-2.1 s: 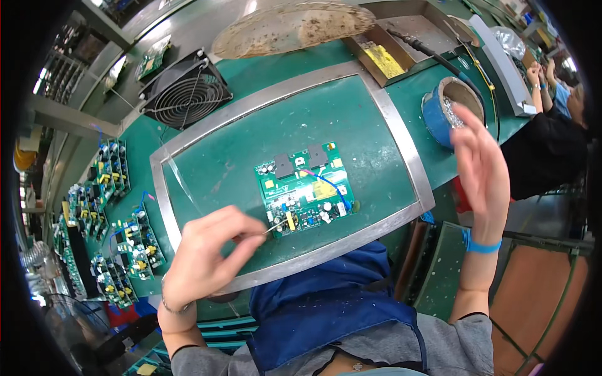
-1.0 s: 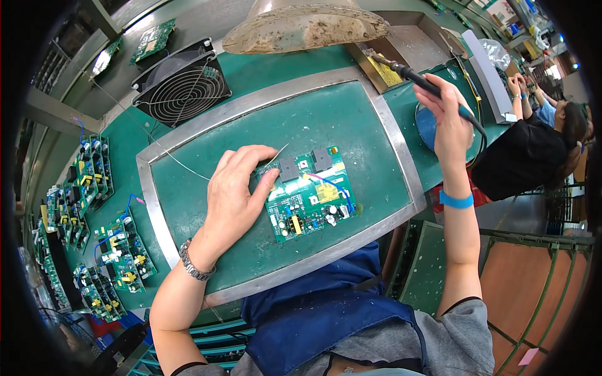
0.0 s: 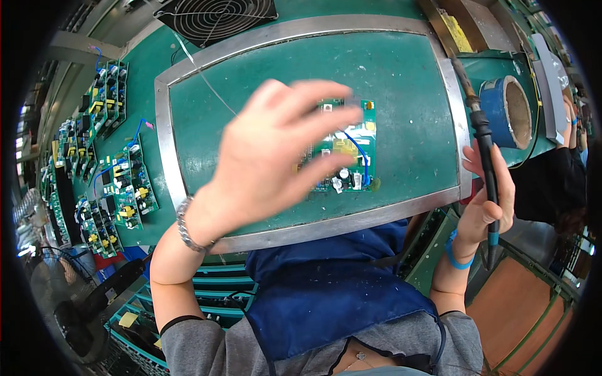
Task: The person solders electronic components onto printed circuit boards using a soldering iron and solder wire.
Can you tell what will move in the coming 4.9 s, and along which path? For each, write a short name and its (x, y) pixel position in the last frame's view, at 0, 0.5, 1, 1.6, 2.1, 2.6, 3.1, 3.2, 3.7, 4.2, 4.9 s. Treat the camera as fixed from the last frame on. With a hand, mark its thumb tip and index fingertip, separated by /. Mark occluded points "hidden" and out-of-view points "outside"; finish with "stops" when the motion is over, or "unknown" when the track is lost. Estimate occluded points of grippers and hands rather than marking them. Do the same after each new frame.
black soldering iron: (483, 136) (482, 175) (434, 169) (416, 157) (417, 170) (432, 172) (442, 174) (451, 177) (457, 194) (411, 190) (356, 184)
silver solder wire: (224, 102) (251, 170) (210, 141) (217, 141) (214, 140) (231, 138) (238, 138) (243, 150) (225, 154) (182, 171) (187, 171)
green circuit board with blue wire: (344, 146) (344, 146) (344, 146) (344, 146) (344, 146) (344, 146) (344, 146) (318, 143) (312, 140) (307, 137) (307, 137)
left hand: (329, 151)/(353, 115) (345, 236)/(364, 216) (308, 153)/(316, 142) (317, 159)/(323, 144) (310, 157)/(319, 140) (329, 172)/(343, 155) (344, 193)/(348, 163) (351, 214)/(356, 178) (297, 198)/(319, 180) (278, 182)/(288, 166) (275, 186)/(282, 168)
right hand: (496, 218)/(495, 143) (500, 214)/(499, 173) (458, 201)/(454, 176) (436, 183)/(434, 164) (432, 196)/(429, 175) (452, 201)/(449, 180) (456, 202)/(452, 180) (469, 206)/(464, 183) (483, 224)/(475, 194) (443, 213)/(444, 186) (399, 209)/(401, 183)

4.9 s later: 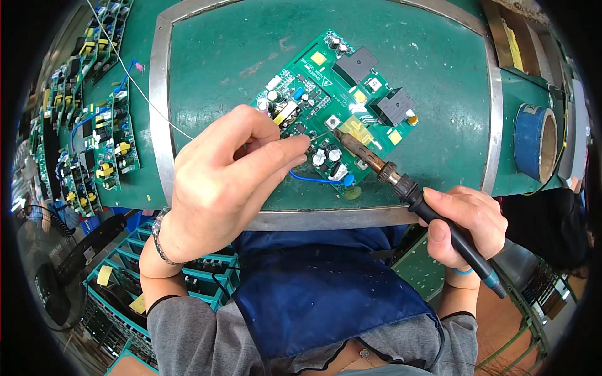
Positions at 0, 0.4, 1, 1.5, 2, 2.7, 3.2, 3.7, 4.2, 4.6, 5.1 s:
black soldering iron: (412, 193) (463, 191) (452, 170) (477, 189) (491, 205) (499, 223) (490, 179) (489, 155) (483, 158) (477, 162) (479, 155)
silver solder wire: (177, 128) (186, 133) (208, 122) (173, 112) (191, 102) (210, 48) (226, 50) (244, 43) (243, 49) (245, 48) (233, 51)
green circuit board with blue wire: (334, 107) (334, 107) (334, 107) (334, 107) (338, 111) (359, 132) (371, 142) stops
left hand: (286, 160)/(300, 140) (300, 174)/(318, 155) (306, 177)/(337, 159) (280, 173)/(287, 131) (270, 141)/(296, 125) (345, 66)/(335, 60) (356, 95)/(376, 82) (350, 90)/(358, 80) (348, 87)/(355, 79) (352, 87)/(360, 78) (346, 76)/(349, 67)
right hand: (431, 220)/(436, 190) (489, 212)/(484, 176) (479, 191)/(468, 158) (509, 211)/(493, 178) (518, 230)/(507, 200) (511, 262)/(510, 224) (511, 201)/(508, 177) (520, 164)/(507, 151) (511, 170)/(500, 154) (513, 180)/(498, 162) (498, 198)/(492, 162)

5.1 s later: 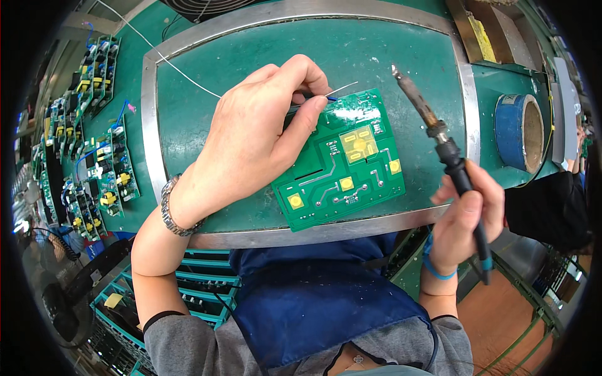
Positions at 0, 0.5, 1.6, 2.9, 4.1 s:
black soldering iron: (451, 156) (425, 161) (425, 220) (409, 232) (393, 245)
silver solder wire: (207, 91) (159, 154) (188, 139) (206, 131) (173, 193)
left hand: (309, 100)/(312, 92) (256, 138)/(251, 132) (288, 175)/(306, 160) (285, 174)/(321, 160) (280, 251)/(296, 248)
right hand: (473, 197)/(467, 161) (430, 204)/(440, 165) (447, 251)/(449, 219) (416, 257)/(429, 234) (403, 267)/(416, 240)

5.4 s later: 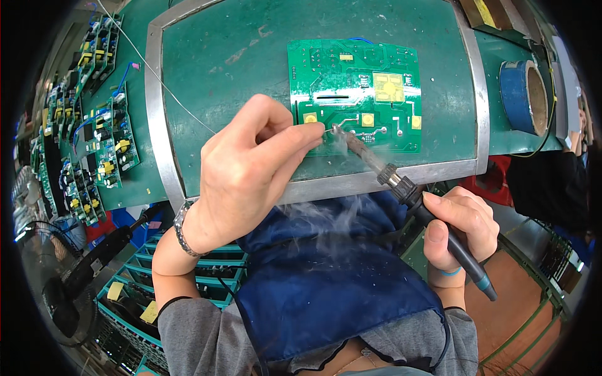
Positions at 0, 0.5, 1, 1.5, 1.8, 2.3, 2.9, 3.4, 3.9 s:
black soldering iron: (412, 196) (431, 216) (424, 203) (418, 210) (424, 209) (429, 205) (436, 204) (441, 203) (447, 204)
silver solder wire: (190, 114) (203, 147) (202, 125) (194, 135) (202, 125) (215, 117) (223, 104) (231, 99) (233, 86)
left hand: (301, 144)/(315, 127) (314, 210)/(334, 197) (311, 151)/(328, 134) (306, 159)/(325, 140) (319, 160)/(336, 142) (328, 156)/(349, 138) (334, 155)/(355, 140) (338, 154)/(361, 137) (349, 156)/(369, 140)
right hand: (425, 215)/(434, 194) (443, 244)/(454, 218) (436, 226)/(445, 202) (427, 234)/(438, 214) (436, 232)/(446, 211) (443, 227)/(451, 206) (451, 225)/(459, 205) (454, 224)/(461, 202) (458, 226)/(466, 206)

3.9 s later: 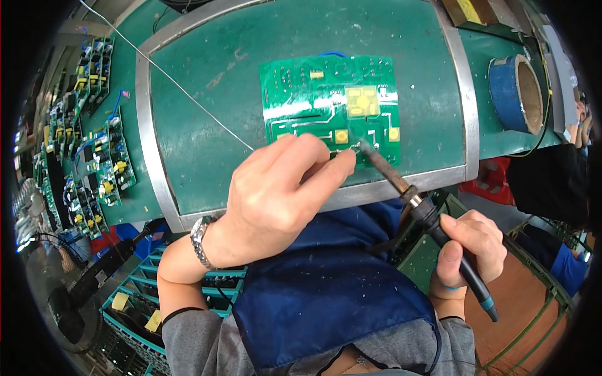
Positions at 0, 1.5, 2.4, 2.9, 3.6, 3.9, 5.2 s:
black soldering iron: (428, 218) (446, 211) (447, 221) (449, 188) (459, 211) (458, 231) (457, 216)
silver solder wire: (209, 114) (230, 94) (210, 124) (228, 99) (230, 107) (237, 137) (247, 134)
left hand: (326, 172)/(343, 156) (334, 168)/(362, 149) (330, 146)/(358, 131) (345, 133)/(366, 117) (348, 183)/(371, 172) (351, 223)/(371, 215) (344, 169)/(368, 159)
right hand: (440, 240)/(449, 218) (461, 232)/(463, 209) (462, 249)/(469, 222) (468, 208)/(470, 186) (475, 234)/(476, 210) (476, 255)/(476, 231) (487, 234)/(483, 215)

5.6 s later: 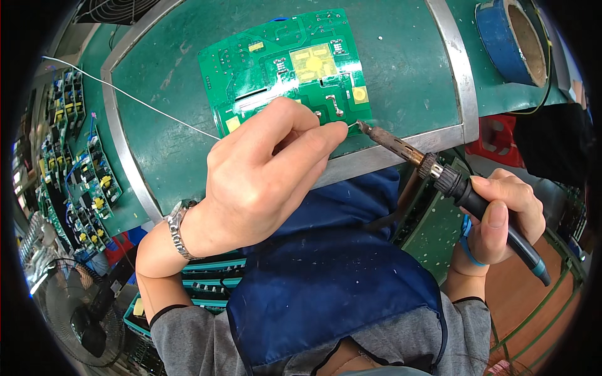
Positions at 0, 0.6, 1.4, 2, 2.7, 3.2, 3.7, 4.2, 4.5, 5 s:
black soldering iron: (455, 185) (543, 101) (473, 70) (468, 80) (462, 72) (452, 58) (467, 79) (467, 79) (477, 76) (447, 80)
silver solder wire: (191, 127) (79, 145) (82, 156) (82, 156) (82, 156) (82, 156) (82, 156) (82, 156) (82, 156) (70, 130)
green circuit board with blue wire: (286, 78) (286, 78) (208, 78) hidden hidden hidden hidden hidden hidden hidden
green circuit board with blue wire: (99, 177) (99, 177) (99, 177) (99, 177) (99, 177) (88, 183) (247, 48) (238, 37) stops
left hand: (313, 143)/(338, 127) (156, 97)/(157, 84) (108, 57)/(134, 50) unknown
right hand: (490, 207)/(485, 183) (557, 120)/(558, 108) (505, 93)/(490, 72) (497, 103)/(482, 84) (495, 95)/(478, 75) (474, 73)/(465, 57) (485, 94)/(477, 75) (493, 96)/(480, 75) (507, 100)/(489, 77) (488, 95)/(471, 72)

